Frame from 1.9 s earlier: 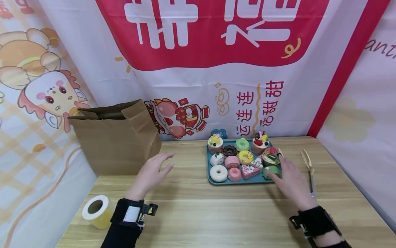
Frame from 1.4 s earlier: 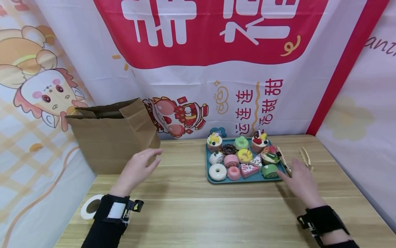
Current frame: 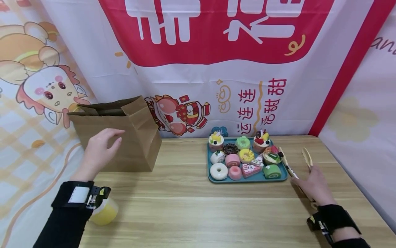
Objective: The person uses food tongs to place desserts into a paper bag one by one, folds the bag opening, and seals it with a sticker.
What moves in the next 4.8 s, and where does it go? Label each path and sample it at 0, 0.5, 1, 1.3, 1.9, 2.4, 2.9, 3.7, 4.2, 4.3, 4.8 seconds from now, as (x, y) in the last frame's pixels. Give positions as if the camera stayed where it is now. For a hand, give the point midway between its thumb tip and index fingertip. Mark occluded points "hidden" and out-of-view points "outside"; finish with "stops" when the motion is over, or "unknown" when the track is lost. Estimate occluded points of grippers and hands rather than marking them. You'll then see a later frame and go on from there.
brown paper bag: (118, 136) (118, 136) (118, 136) (118, 135) (119, 139) (122, 141) (127, 142) (134, 143) (142, 146) (143, 146) (148, 147)
food tongs with cream tips: (301, 174) (302, 174) (306, 175) (305, 175) (310, 175) (318, 168) (313, 166) (305, 165) (300, 165) (300, 165) (299, 169)
left hand: (120, 135) (96, 120) (97, 122) (98, 122) (103, 125) (109, 125) (115, 127) (121, 129) (129, 130) (131, 131) (138, 134)
right hand: (298, 173) (298, 175) (300, 178) (299, 178) (301, 176) (306, 170) (301, 175) (293, 171) (291, 168) (292, 168) (292, 174)

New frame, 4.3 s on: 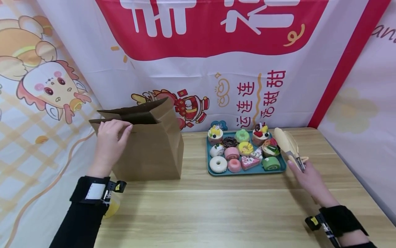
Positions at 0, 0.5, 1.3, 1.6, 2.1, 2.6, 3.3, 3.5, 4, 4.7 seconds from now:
brown paper bag: (141, 141) (146, 142) (149, 143) (148, 144) (152, 150) (153, 150) (151, 149) (151, 150) (156, 154) (158, 156)
food tongs with cream tips: (293, 154) (292, 160) (294, 163) (294, 163) (296, 169) (296, 180) (288, 179) (292, 177) (289, 167) (241, 131)
green roll cake: (271, 163) (271, 163) (271, 163) (271, 163) (271, 163) (271, 163) (272, 163) (275, 162) (270, 147) (215, 111)
left hand: (129, 126) (136, 129) (129, 131) (127, 136) (130, 140) (129, 142) (106, 139) (103, 139) (107, 147) (114, 154)
right hand: (291, 161) (291, 167) (293, 172) (294, 172) (298, 178) (297, 185) (291, 183) (294, 181) (291, 179) (245, 138)

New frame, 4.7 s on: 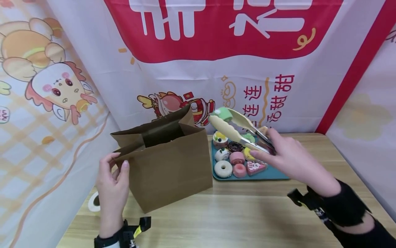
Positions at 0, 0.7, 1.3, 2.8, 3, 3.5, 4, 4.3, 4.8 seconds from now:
brown paper bag: (164, 159) (168, 163) stops
food tongs with cream tips: (249, 136) (189, 128) (195, 124) (208, 122) (218, 119) (245, 126) (264, 137) (275, 145) (284, 154)
green roll cake: (223, 115) (162, 121) (173, 119) hidden hidden hidden hidden hidden hidden
left hand: (120, 157) (124, 162) (126, 172) (127, 163) (129, 163) (126, 165) stops
right hand: (253, 144) (198, 135) (202, 125) (214, 126) (225, 124) (249, 134) (268, 144) (277, 152) (289, 163)

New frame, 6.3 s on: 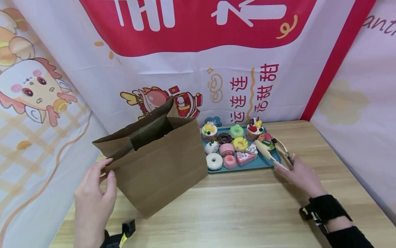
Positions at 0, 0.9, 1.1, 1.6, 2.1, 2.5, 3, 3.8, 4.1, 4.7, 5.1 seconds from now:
food tongs with cream tips: (279, 156) (279, 155) (279, 152) (273, 145) (266, 135) (259, 126) (252, 117) (229, 108) (214, 109) (193, 118) (182, 125)
fruit tart with colorful toppings: (266, 143) (266, 140) (264, 136) (256, 129) (248, 121) (237, 111) (228, 102) (200, 91) (184, 91) (163, 104) (149, 112)
right hand: (281, 163) (281, 162) (280, 161) (275, 156) (268, 145) (261, 135) (254, 125) (234, 117) (221, 120) (202, 126) (192, 133)

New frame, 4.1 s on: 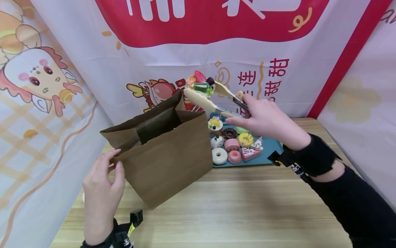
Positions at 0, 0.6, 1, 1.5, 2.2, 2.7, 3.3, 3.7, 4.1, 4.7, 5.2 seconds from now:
food tongs with cream tips: (224, 105) (202, 113) (191, 119) (188, 118) (219, 109) (244, 117) (257, 136) (264, 145) (266, 150) (267, 161) (268, 165)
fruit tart with colorful toppings: (200, 85) (176, 98) (163, 107) (159, 129) hidden hidden hidden hidden hidden hidden hidden
right hand: (231, 116) (211, 122) (200, 128) (197, 124) (225, 118) (248, 126) (259, 142) (266, 150) (269, 155) (269, 167) (270, 172)

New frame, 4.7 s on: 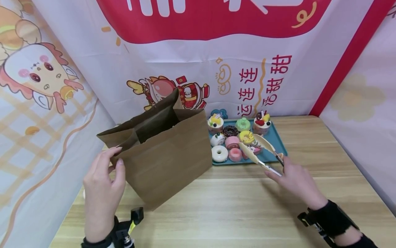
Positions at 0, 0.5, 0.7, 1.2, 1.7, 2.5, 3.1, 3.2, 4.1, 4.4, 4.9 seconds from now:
food tongs with cream tips: (267, 159) (268, 163) (269, 163) (270, 163) (268, 164) (270, 165) (272, 154) (272, 151) (256, 117) (244, 110) (221, 107)
pink triangular cake slice: (252, 151) (252, 151) (252, 151) (252, 151) (252, 151) (252, 149) (249, 137) (248, 133) (225, 98) (207, 90) (184, 89)
right hand: (270, 166) (271, 171) (271, 171) (273, 171) (272, 172) (274, 173) (273, 162) (273, 158) (258, 128) (246, 120) (227, 119)

